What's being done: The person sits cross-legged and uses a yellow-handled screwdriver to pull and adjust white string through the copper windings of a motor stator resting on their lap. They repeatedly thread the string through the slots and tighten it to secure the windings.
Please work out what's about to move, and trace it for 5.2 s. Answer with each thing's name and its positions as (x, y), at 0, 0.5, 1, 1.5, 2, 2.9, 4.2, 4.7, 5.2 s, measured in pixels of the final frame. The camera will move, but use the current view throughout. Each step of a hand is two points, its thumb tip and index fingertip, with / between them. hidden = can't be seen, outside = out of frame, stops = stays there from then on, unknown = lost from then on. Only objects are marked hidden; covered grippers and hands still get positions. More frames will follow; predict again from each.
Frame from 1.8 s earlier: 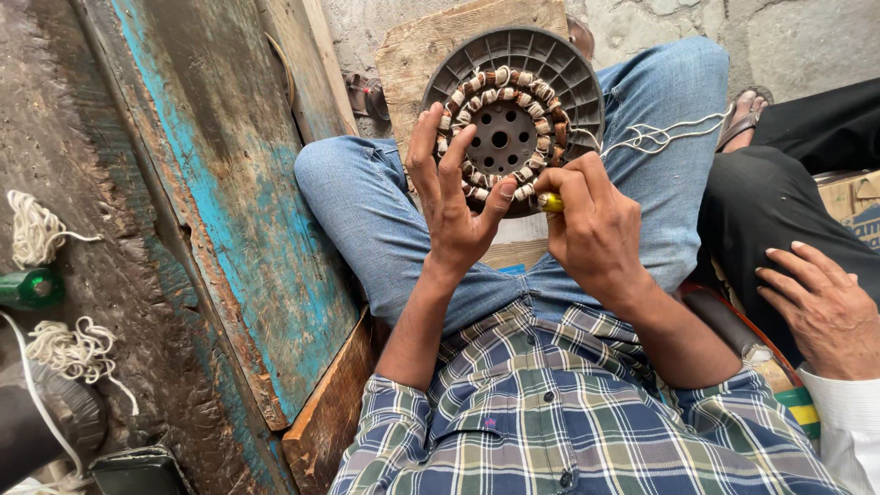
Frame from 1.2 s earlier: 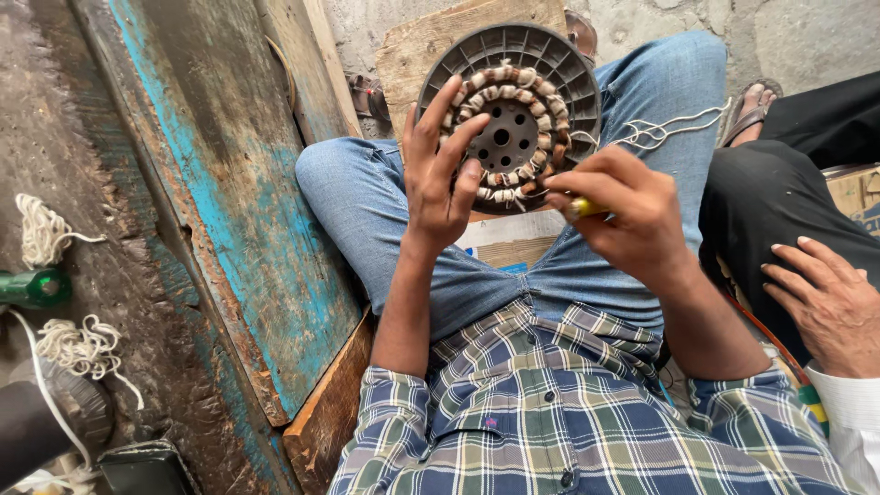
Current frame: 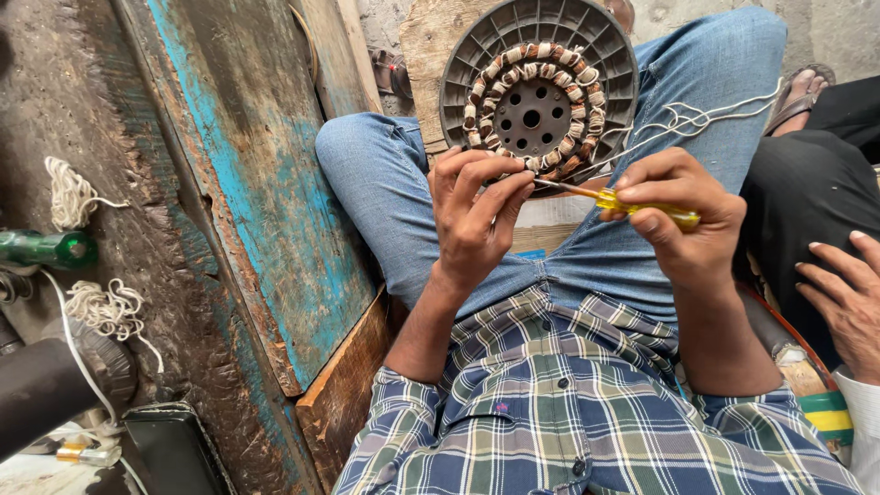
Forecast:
yellow-handled screwdriver: (615, 203) (603, 193) (584, 187) (575, 182) (573, 190) (607, 179) (588, 189) (608, 181) (578, 197)
left hand: (532, 188)/(528, 173) (520, 190)/(517, 179) (528, 192)/(514, 167) (532, 191)/(520, 173) (533, 191)/(531, 171) (533, 193)/(533, 174) (530, 195)/(517, 170) (514, 191)/(516, 175) (519, 187)/(517, 173)
right hand: (641, 211)/(629, 190) (588, 208)/(596, 180) (583, 204)/(575, 186) (582, 208)/(570, 186) (585, 214)/(574, 193) (582, 193)/(577, 174) (576, 201)/(570, 185) (593, 193)/(592, 165) (551, 203)/(564, 171)

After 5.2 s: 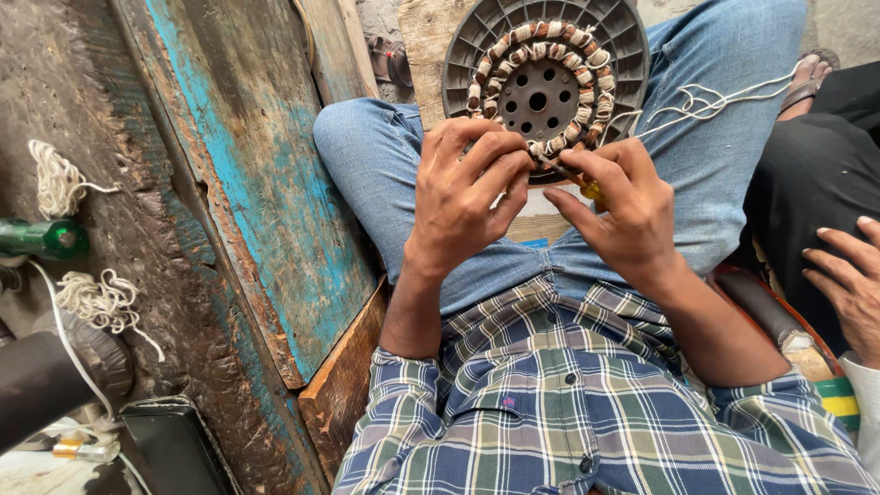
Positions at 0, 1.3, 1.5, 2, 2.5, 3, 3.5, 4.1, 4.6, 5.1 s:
yellow-handled screwdriver: (584, 183) (556, 221) (545, 230) (544, 192) (540, 191) (557, 176) (588, 174) (592, 186) (574, 179) (587, 182)
left hand: (524, 173)/(523, 158) (511, 183)/(493, 162) (517, 185)/(497, 159) (504, 179)/(497, 134) (504, 169)/(498, 134) (526, 178)/(512, 151) (529, 182)/(515, 156) (528, 183)/(513, 156) (527, 185)/(512, 157) (553, 181)/(559, 162)
right hand: (556, 190)/(570, 156) (540, 193)/(545, 184) (521, 202)/(531, 190) (522, 191)/(524, 164) (538, 198)/(544, 178) (547, 187)/(556, 164) (570, 179)/(582, 168) (563, 190)/(575, 173) (562, 183)/(565, 165) (555, 185)/(566, 179)

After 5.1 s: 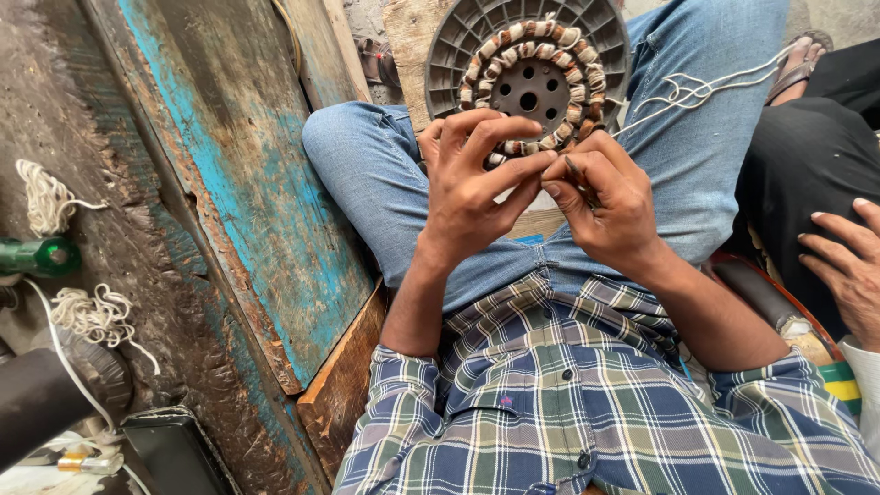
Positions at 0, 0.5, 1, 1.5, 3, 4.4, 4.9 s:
yellow-handled screwdriver: (577, 176) (588, 144) (590, 149) (590, 164) (625, 136) (679, 143) (647, 157)
white lacing string: (686, 94) (690, 90) (687, 93) (688, 94) (694, 100) (594, 144) (709, 138)
left hand: (543, 176)/(548, 158) (547, 156)/(561, 145) (543, 143)/(542, 130) (547, 150)/(545, 133) (534, 113)/(519, 92) (560, 122)/(543, 103) (415, 1)/(405, 4)
right hand: (546, 180)/(556, 174) (553, 174)/(559, 140) (558, 160)/(557, 144) (550, 172)/(550, 171) (545, 142)/(566, 105) (647, 164)/(665, 83) (792, 54)/(814, 33)

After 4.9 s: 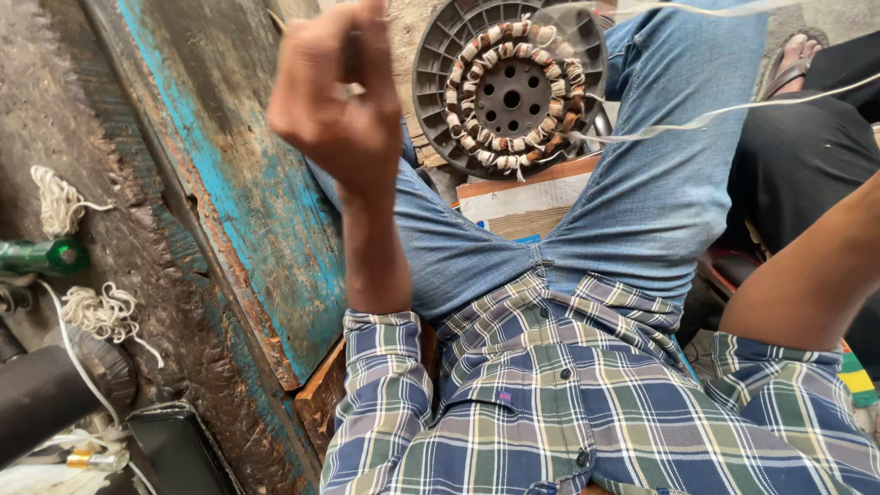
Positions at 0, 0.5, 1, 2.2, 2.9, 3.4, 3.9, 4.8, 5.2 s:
yellow-handled screwdriver: (631, 151) (608, 163) (633, 180) (635, 203) (605, 188) (623, 150) (622, 139) (638, 170) (544, 192)
white lacing string: (674, 124) (691, 111) (668, 113) (666, 110) (658, 109) (658, 109) (658, 109) (658, 109) (639, 117)
left hand: (398, 9)/(389, 12) (528, 175)/(531, 150) (529, 168)/(520, 152) (521, 163)/(511, 156) (531, 177)/(513, 161) (537, 176)/(526, 154) (538, 176)/(539, 154) (536, 178)/(524, 139) (519, 178)/(517, 139)
right hand: (764, 46)/(784, 26) (573, 158)/(584, 121) (589, 164)/(586, 147) (606, 279)/(614, 156) (564, 185)/(572, 164) (576, 154)/(576, 150) (571, 140)/(572, 145) (591, 160)/(590, 163) (532, 180)/(539, 161)

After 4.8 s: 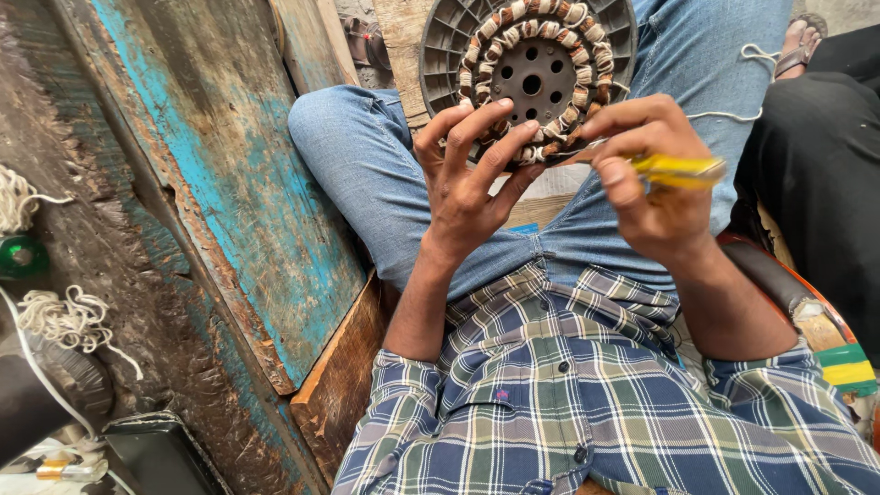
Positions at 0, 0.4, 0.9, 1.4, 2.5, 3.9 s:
yellow-handled screwdriver: (653, 165) (553, 185) (560, 177) (559, 201) (575, 162) (650, 131)
white lacing string: (719, 115) (700, 123) (696, 125) (712, 128) (732, 110) (734, 109)
left hand: (542, 168)/(533, 126) (523, 167)/(526, 126) (528, 164)/(526, 128) (529, 164)/(523, 134) (541, 159)/(532, 133) (551, 152)/(529, 131)
right hand: (604, 153)/(602, 156) (540, 171)/(549, 152) (544, 171)/(574, 152) (555, 160)/(556, 145) (566, 129)/(583, 128) (589, 130)/(595, 114)

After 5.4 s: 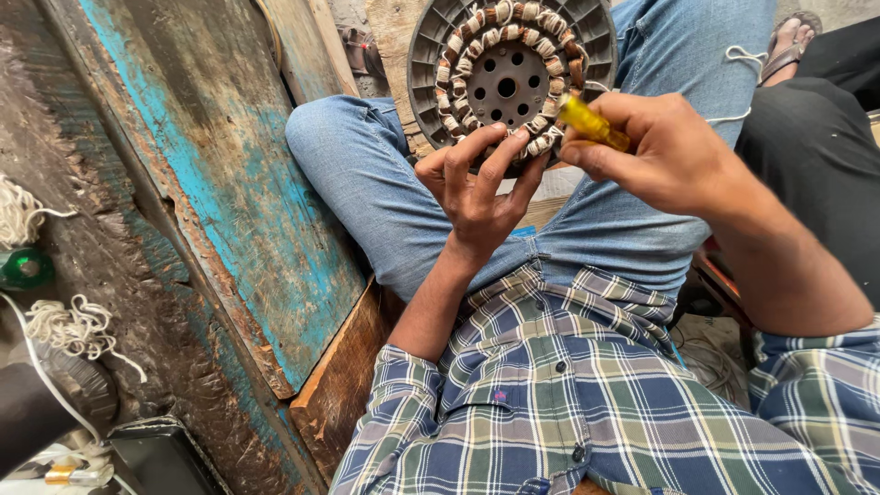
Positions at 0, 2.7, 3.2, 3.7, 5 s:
yellow-handled screwdriver: (594, 127) (633, 143) (682, 153) (717, 139) (581, 174)
white lacing string: (719, 120) (521, 89) (595, 146) (622, 15) (564, 133)
right hand: (566, 160)/(566, 137) (597, 161)/(586, 155) (660, 168)/(654, 158) (671, 90)/(684, 82) (560, 153)/(577, 142)

